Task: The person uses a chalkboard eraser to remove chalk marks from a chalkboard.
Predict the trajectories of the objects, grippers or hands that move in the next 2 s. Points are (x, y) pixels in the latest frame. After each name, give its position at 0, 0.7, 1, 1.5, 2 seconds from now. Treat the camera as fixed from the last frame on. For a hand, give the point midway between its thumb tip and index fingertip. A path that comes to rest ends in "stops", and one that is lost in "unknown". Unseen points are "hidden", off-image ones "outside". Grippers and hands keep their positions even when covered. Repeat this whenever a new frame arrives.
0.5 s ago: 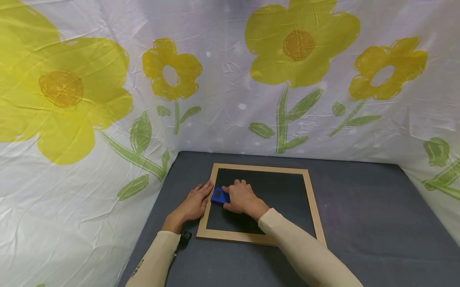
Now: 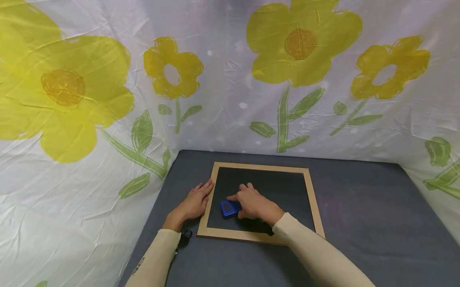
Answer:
blue chalkboard eraser: (232, 208) (273, 189) (306, 176) (341, 188) (335, 204)
right hand: (229, 206) (268, 188) (300, 171) (339, 183) (332, 201)

